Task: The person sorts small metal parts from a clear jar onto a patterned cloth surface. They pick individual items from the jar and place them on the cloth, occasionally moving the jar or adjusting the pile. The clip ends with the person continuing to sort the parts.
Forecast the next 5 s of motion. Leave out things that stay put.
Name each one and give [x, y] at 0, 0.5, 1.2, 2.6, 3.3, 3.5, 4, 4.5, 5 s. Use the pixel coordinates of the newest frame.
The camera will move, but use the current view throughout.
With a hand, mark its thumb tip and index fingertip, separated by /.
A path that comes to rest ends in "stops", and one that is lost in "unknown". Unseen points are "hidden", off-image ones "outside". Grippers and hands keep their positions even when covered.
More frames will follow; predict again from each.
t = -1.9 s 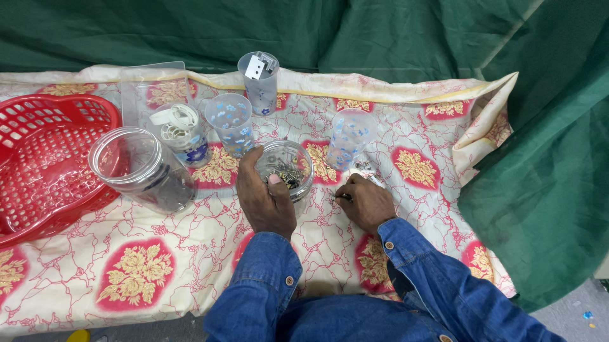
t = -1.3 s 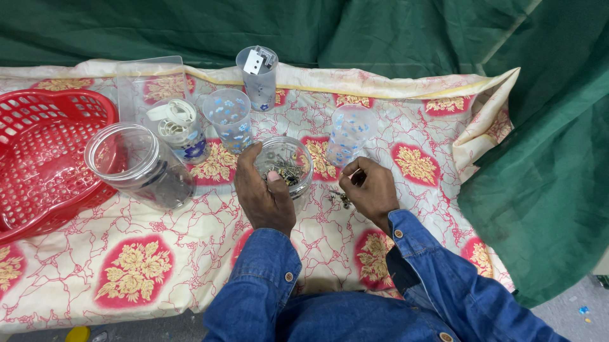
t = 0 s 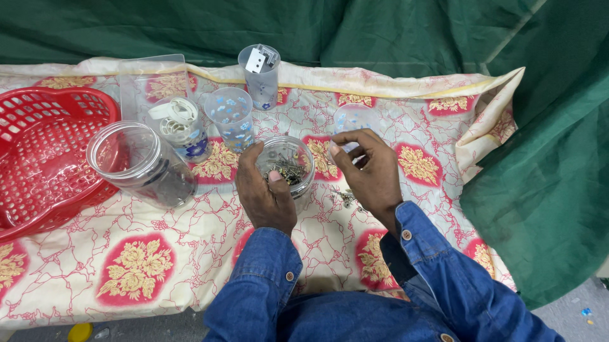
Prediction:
right hand: [333, 152]/[335, 143] [345, 207]/[356, 193] [352, 186]/[358, 185] [314, 163]/[308, 150] [352, 209]/[358, 186] [353, 199]/[357, 191] [359, 185]/[364, 184] [352, 167]/[355, 163] [310, 154]/[304, 143]

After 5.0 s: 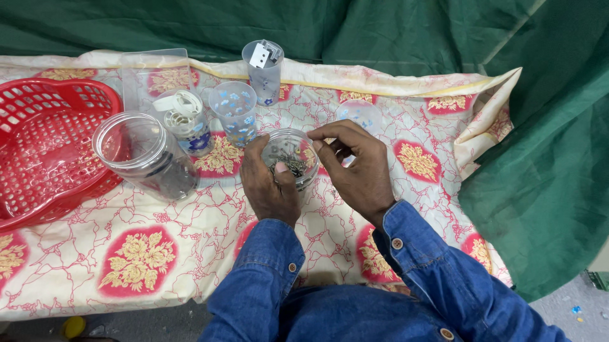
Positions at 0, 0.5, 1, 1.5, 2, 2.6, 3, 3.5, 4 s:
right hand: [316, 145]/[310, 134] [347, 155]/[344, 147] [363, 185]/[360, 174] [362, 182]/[364, 179] [363, 158]/[364, 153] [319, 157]/[317, 146] [325, 155]/[323, 146] [356, 192]/[361, 175] [358, 187]/[362, 185]

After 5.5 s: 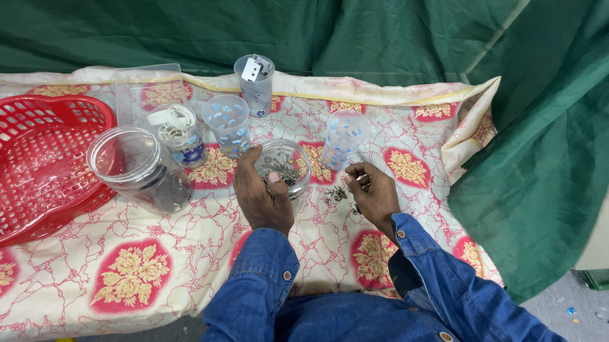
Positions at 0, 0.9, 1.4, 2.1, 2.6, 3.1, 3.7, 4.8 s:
right hand: [347, 179]/[349, 171] [291, 165]/[286, 153] [295, 165]/[295, 155] [296, 164]/[296, 154] [341, 156]/[344, 145] [346, 193]/[345, 182] [339, 196]/[336, 184] [336, 193]/[331, 183]

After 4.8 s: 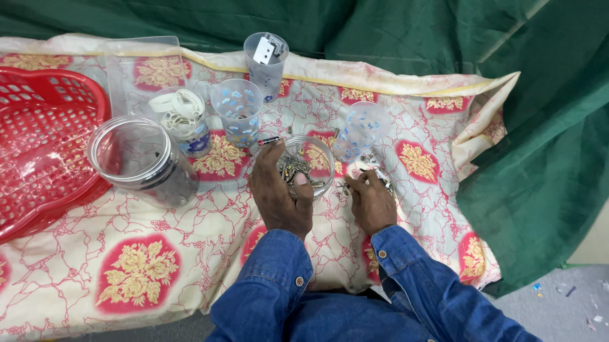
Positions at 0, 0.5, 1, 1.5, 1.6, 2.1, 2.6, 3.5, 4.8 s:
left hand: [302, 173]/[280, 146] [305, 175]/[282, 145] [303, 175]/[281, 145] [315, 177]/[282, 141] [332, 183]/[283, 140] [340, 194]/[283, 144] stops
right hand: [352, 191]/[347, 180] [347, 190]/[349, 184] [355, 187]/[360, 187] [349, 149]/[345, 139] [331, 153]/[328, 142] [360, 142]/[362, 137] [355, 196]/[357, 185] [360, 194]/[366, 192] [348, 143]/[347, 133]

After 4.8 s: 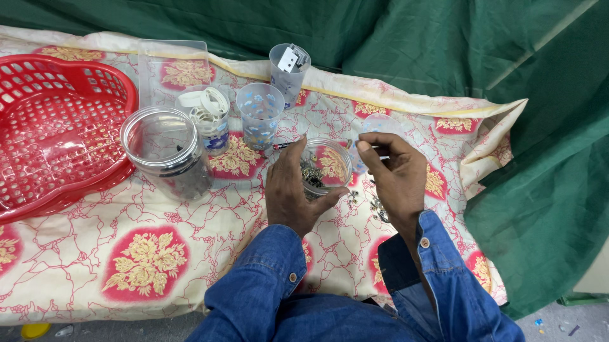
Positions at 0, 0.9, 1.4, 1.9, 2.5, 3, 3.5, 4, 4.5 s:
right hand: [361, 148]/[361, 139] [371, 205]/[375, 200] [373, 205]/[377, 200] [376, 202]/[383, 201] [375, 172]/[380, 166] [337, 168]/[335, 157] [366, 172]/[373, 164] [363, 207]/[372, 193] [367, 204]/[369, 201]

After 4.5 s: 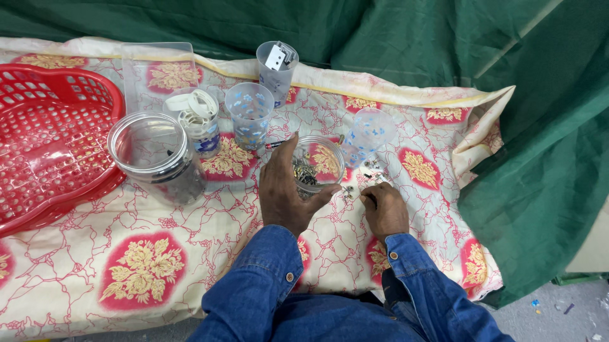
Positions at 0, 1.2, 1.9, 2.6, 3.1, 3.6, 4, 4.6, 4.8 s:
right hand: [362, 198]/[365, 195] [355, 155]/[351, 139] [357, 139]/[352, 131] [328, 189]/[315, 164] [329, 194]/[316, 177] [339, 194]/[331, 186] [340, 197]/[339, 192] [339, 205]/[333, 199] [342, 198]/[341, 193]

